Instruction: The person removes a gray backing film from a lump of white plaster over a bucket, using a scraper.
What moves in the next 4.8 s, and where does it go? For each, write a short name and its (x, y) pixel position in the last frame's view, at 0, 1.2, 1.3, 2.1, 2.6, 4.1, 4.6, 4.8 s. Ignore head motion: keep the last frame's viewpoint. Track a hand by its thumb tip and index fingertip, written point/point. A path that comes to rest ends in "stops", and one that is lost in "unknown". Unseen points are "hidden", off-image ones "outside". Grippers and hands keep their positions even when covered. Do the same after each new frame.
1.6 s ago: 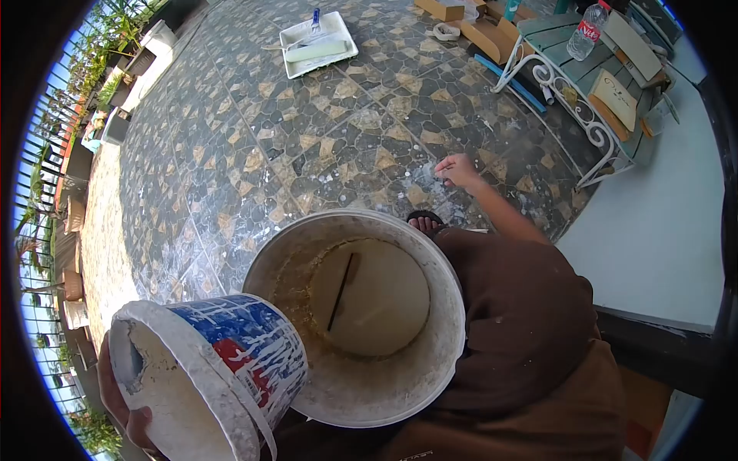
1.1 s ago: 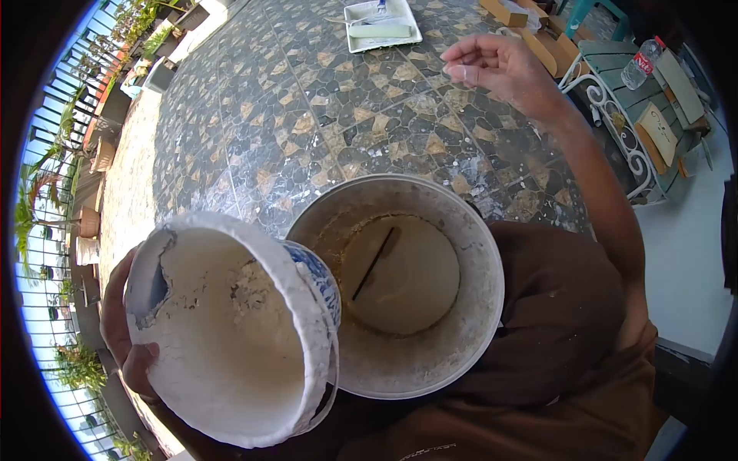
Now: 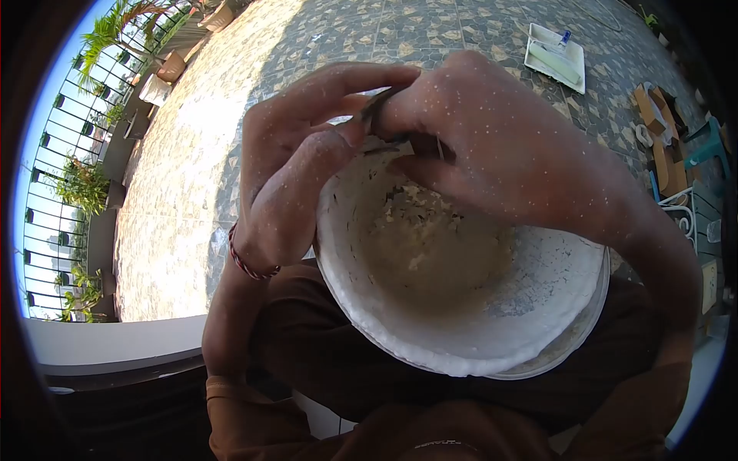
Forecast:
blue paint-streaked bucket: (450, 236) (462, 233) (464, 233) (469, 237) (479, 237) stops
left hand: (350, 153)/(414, 75) (369, 141)/(405, 70) (372, 141)/(408, 70) (386, 146)/(410, 66) (401, 163)/(419, 72) (391, 162)/(414, 70) (379, 135)/(414, 63) (374, 135)/(410, 63)
right hand: (408, 157)/(387, 130) (392, 158)/(389, 142) (395, 157)/(392, 142) (414, 148)/(400, 136) (424, 175)/(377, 152) (434, 219)/(396, 177) (421, 205)/(409, 184) (417, 215)/(397, 186)

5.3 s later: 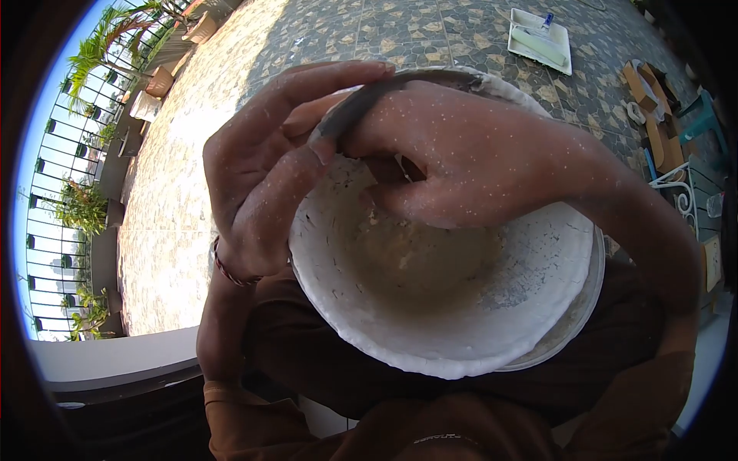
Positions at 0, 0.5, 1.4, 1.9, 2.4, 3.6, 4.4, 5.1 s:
blue paint-streaked bucket: (436, 234) (448, 236) (438, 235) (432, 228) (419, 216) (537, 150) (527, 151) (551, 175)
left hand: (336, 156)/(365, 68) (339, 162)/(364, 73) (317, 141)/(359, 69) (317, 142)/(336, 54) (292, 203)/(346, 80) (564, 224)/(595, 225) (574, 292)/(594, 289) (590, 317)/(598, 313)
right hand: (384, 194)/(353, 167) (410, 223)/(407, 204) (383, 203)/(370, 183) (378, 207)/(372, 193) (505, 153)/(531, 164) (565, 187)/(558, 172) (540, 206)/(539, 179) (553, 209)/(552, 185)

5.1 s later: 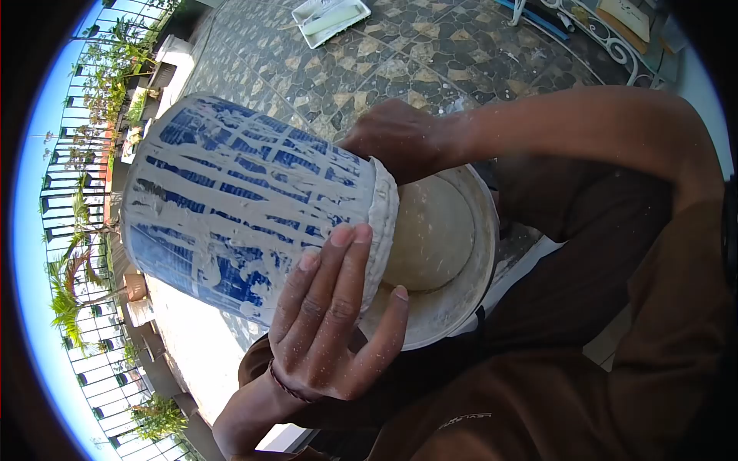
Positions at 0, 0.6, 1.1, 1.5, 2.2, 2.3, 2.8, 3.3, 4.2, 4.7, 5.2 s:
blue paint-streaked bucket: (261, 207) (271, 198) (283, 199) (276, 209) (284, 216) (299, 216) (294, 223) (293, 221) (293, 206) (286, 218) (305, 220)
left hand: (380, 280)/(388, 268) (366, 285)/(365, 282) (344, 271)/(351, 281) (364, 298)/(363, 304) (368, 308)/(363, 317) (371, 294)/(365, 308) (382, 308)/(374, 326) (385, 305)/(371, 325) (360, 279)/(352, 291) (238, 263)/(212, 174) (270, 227)/(281, 160)
right hand: (358, 178)/(339, 163) (374, 185)/(364, 170) (383, 179)/(387, 167) (383, 185)/(384, 173) (377, 201)/(373, 175) (395, 212)/(390, 191) (394, 209)/(384, 193) (395, 207)/(384, 190) (389, 193)/(388, 189) (390, 229)/(379, 217) (286, 215)/(285, 211)

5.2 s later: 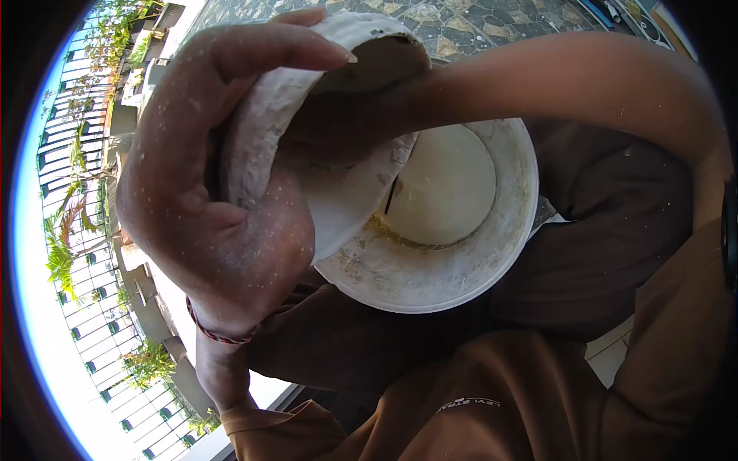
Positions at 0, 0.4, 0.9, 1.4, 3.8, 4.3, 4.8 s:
blue paint-streaked bucket: (323, 133) (293, 159) hidden hidden hidden hidden (270, 145)
left hand: (268, 142)/(301, 39) (252, 151)/(262, 30) unknown
right hand: (290, 147)/(289, 143) (368, 156)/(362, 147) (311, 148)/(301, 148) (444, 167)/(399, 181) (392, 176)/(336, 171) (421, 182)/(366, 183) (437, 169)/(390, 160)

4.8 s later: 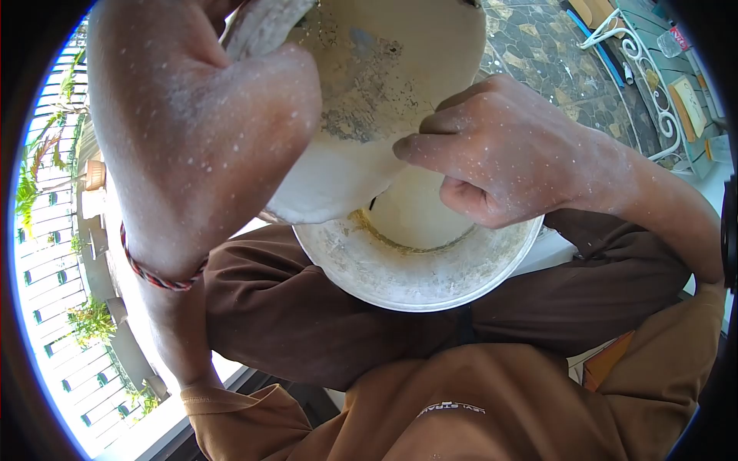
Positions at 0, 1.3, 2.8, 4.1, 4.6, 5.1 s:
blue paint-streaked bucket: (352, 86) (375, 88) (376, 99) (376, 62) (349, 66) (364, 80)
left hand: (239, 58)/outside (288, 26)/outside (262, 55)/outside outside outside (298, 12)/outside
right hand: (475, 170)/(428, 149) (297, 111)/(285, 113) (495, 157)/(451, 160) (320, 88)/(314, 49) (302, 95)/(303, 95) (312, 84)/(292, 92)

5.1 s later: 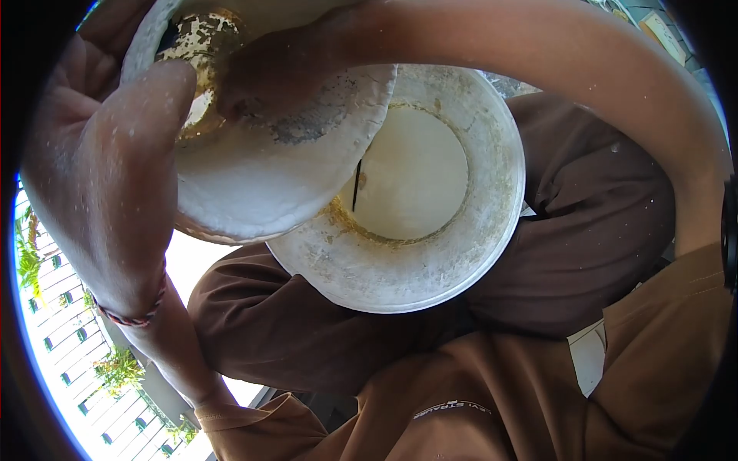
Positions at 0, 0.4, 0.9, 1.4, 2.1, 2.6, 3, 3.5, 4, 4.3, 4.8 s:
blue paint-streaked bucket: (259, 104) (259, 105) (259, 102) (255, 107) (271, 108) (286, 106) (229, 109) (271, 82) (267, 74) (238, 87) (192, 84)
left hand: (163, 72)/outside (156, 69)/outside (170, 63)/outside (173, 81)/outside (180, 79)/outside (166, 64)/outside unknown
right hand: (254, 105)/(238, 117) (281, 101)/(266, 107) (247, 112)/(243, 105) (275, 123)/(290, 119) (318, 140)/(333, 133) (372, 115)/(338, 121) (432, 127)/(398, 130) (342, 133)/(319, 153) (319, 121)/(263, 144) (377, 116)/(326, 132) (403, 126)/(392, 121)

